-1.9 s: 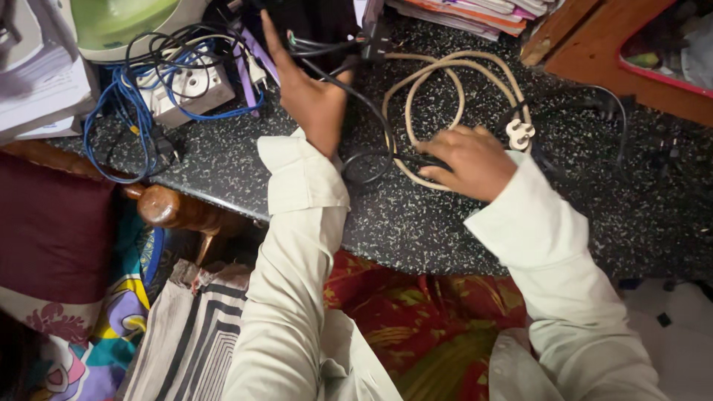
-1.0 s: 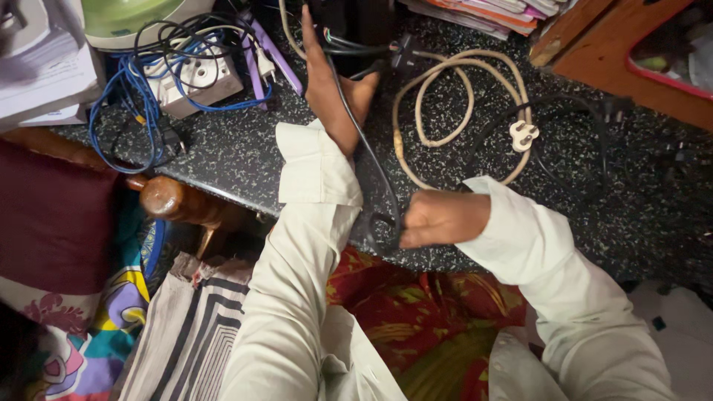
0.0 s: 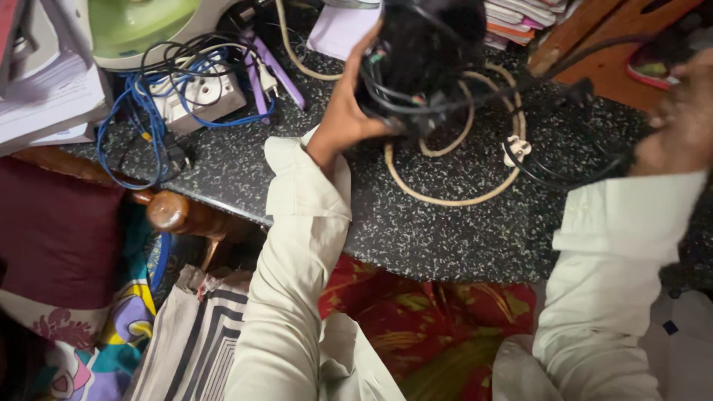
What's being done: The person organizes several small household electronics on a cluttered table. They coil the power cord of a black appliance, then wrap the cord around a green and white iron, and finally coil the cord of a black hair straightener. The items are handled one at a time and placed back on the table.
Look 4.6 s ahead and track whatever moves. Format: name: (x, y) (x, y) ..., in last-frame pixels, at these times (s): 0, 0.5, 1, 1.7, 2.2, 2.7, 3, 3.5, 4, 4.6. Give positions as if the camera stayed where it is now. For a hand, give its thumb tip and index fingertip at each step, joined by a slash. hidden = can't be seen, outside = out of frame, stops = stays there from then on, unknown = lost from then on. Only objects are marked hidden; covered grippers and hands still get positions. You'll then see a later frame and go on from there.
black appliance with black cord: (423, 61) (461, 161) (440, 121) (418, 54) (315, 32) (337, 31) (393, 49) (400, 92) (449, 213) (450, 214)
left hand: (403, 133)/(374, 28) (402, 202)/(453, 115) (420, 164)/(426, 64) (403, 113)/(374, 28) (336, 73)/(266, 18) (361, 79)/(282, 14) (388, 109)/(330, 18) (341, 142)/(371, 79) (389, 223)/(466, 159) (404, 225)/(467, 148)
right hand: (689, 71)/(677, 79) (528, 65)/(537, 59) (439, 95)/(457, 71) (439, 121)/(422, 94) (510, 75)/(507, 75) (647, 61)/(653, 49) (666, 30)/(653, 40) (562, 41)/(551, 51) (473, 90)/(468, 88) (465, 119)/(462, 109)

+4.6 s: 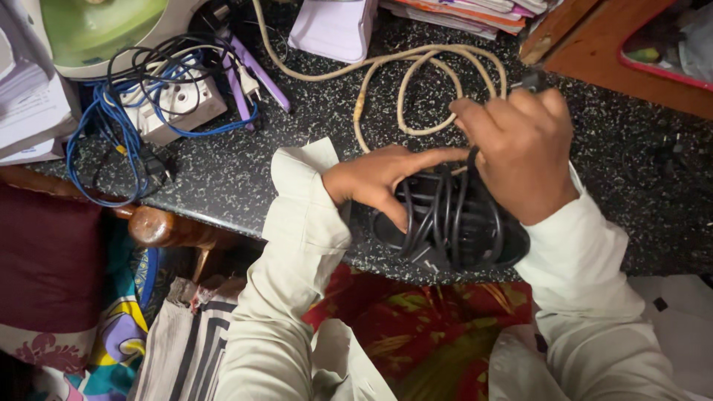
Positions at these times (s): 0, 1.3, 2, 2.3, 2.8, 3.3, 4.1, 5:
black appliance with black cord: (451, 221) (429, 89) (348, 45) (288, 40) (423, 171) (432, 166) (417, 87) (422, 88)
left hand: (403, 233)/(467, 150) (404, 143)/(415, 90) (359, 97)/(299, 41) (296, 90)/(230, 30) (356, 186)/(406, 111) (399, 187)/(432, 113) (385, 133)/(353, 46) (385, 138)/(365, 48)
right hand: (464, 121)/(461, 111) (513, 94)/(518, 69) (645, 30)/(633, 38) (607, 46)/(615, 44) (515, 69)/(524, 61) (480, 103)/(495, 101) (484, 89)/(497, 74) (476, 140)/(481, 38)

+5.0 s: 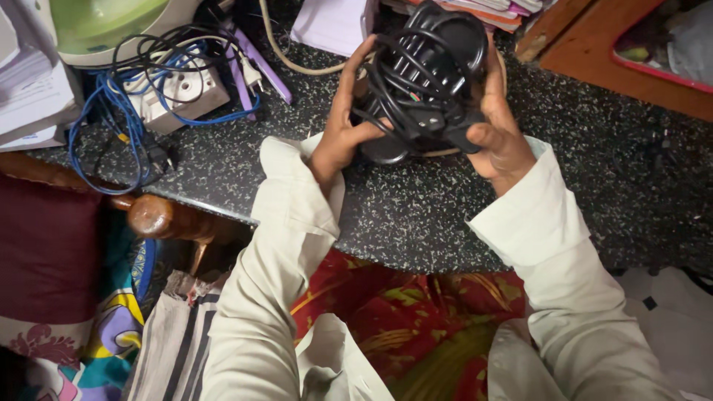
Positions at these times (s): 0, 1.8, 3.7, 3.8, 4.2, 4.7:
black appliance with black cord: (423, 84) (642, 140) (682, 126) stops
green and white iron: (114, 18) (114, 18) hidden outside (403, 102) (500, 38)
left hand: (386, 132)/(367, 43) (369, 88)/(365, 67) unknown
right hand: (476, 133)/(482, 35) (617, 105)/(637, 73) (395, 97)/(395, 89) (396, 91)/(404, 68) (392, 96)/(393, 34) (396, 103)/(396, 81)

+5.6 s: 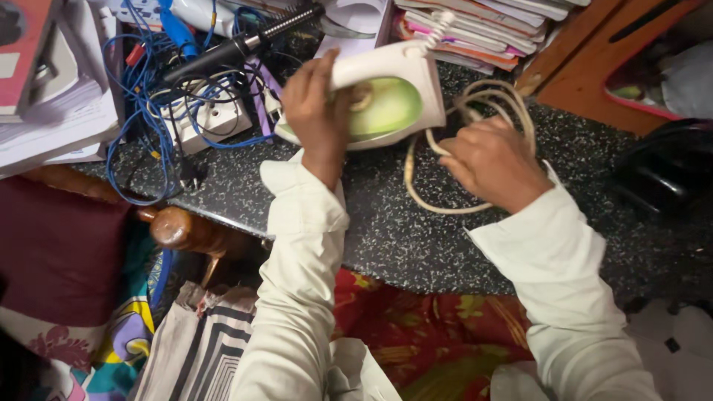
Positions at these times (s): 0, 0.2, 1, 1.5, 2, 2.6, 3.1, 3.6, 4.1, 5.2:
green and white iron: (365, 100) (385, 107) (361, 95) (350, 92) (376, 128) (402, 136) (377, 118) (371, 130) (385, 153) (383, 134)
left hand: (354, 84)/(331, 49) (383, 96)/(365, 57) (352, 85)/(331, 56) (338, 85)/(317, 55) (384, 115)/(366, 79) (375, 118)/(367, 90) (349, 95)/(333, 82) (376, 116)/(360, 91) (383, 131)/(382, 108) (359, 107)/(347, 92)
right hand: (445, 164)/(444, 148) (470, 132)/(470, 138) (451, 131)/(438, 104) (455, 107)/(456, 106) (467, 111)/(481, 94) (462, 74)/(447, 74) (437, 182)/(437, 173) (455, 155)/(470, 146) (455, 125)/(468, 116) (446, 182)/(466, 171)

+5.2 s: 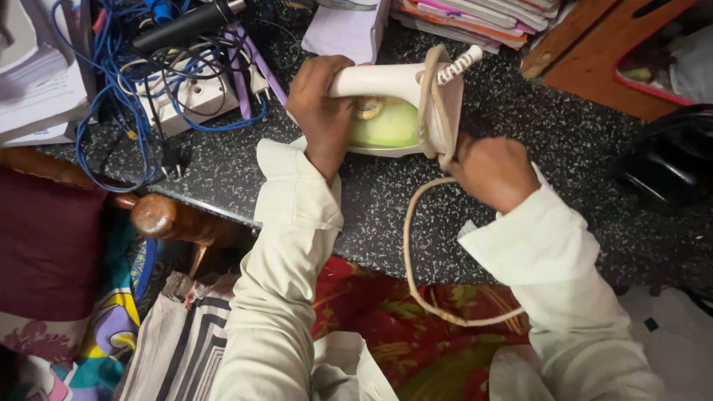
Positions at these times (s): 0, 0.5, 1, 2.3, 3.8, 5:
green and white iron: (384, 111) (377, 104) (371, 110) (383, 116) (374, 121) (387, 130)
left hand: (360, 82)/(347, 65) (354, 77)/(340, 61) (366, 89)/(347, 68) (366, 91)/(359, 74) (368, 96)/(358, 72) (388, 113)/(377, 75)
right hand: (448, 163)/(468, 152) (462, 224)/(455, 200) (458, 223)/(458, 193) (460, 34)/(455, 35) (486, 295)/(458, 265) (459, 81)/(447, 71)

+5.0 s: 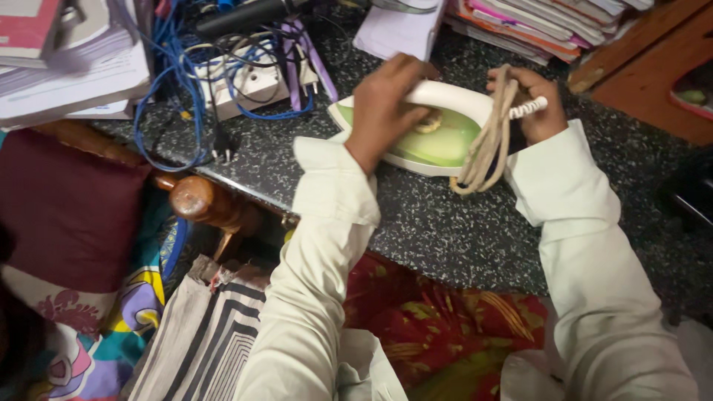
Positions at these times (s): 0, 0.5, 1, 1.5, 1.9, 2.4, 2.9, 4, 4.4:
green and white iron: (429, 128) (430, 124) (432, 110) (428, 102) (449, 116) (534, 147) (603, 145) (601, 154) (601, 154)
left hand: (437, 111)/(432, 71) (426, 109)/(406, 80) (419, 89)/(391, 67) (418, 83)/(388, 66) (444, 102)/(419, 79) (538, 135)/(509, 110) (600, 132)/(596, 88) (203, 98)/(164, 82) (212, 20)/(206, 26)
right hand: (505, 85)/(494, 74) (512, 85)/(501, 92) (515, 88)/(490, 81) (480, 162)/(501, 70) (479, 178)/(516, 92) (561, 215)/(612, 152) (623, 217)/(711, 208) (437, 139)/(432, 130) (453, 125)/(449, 118)

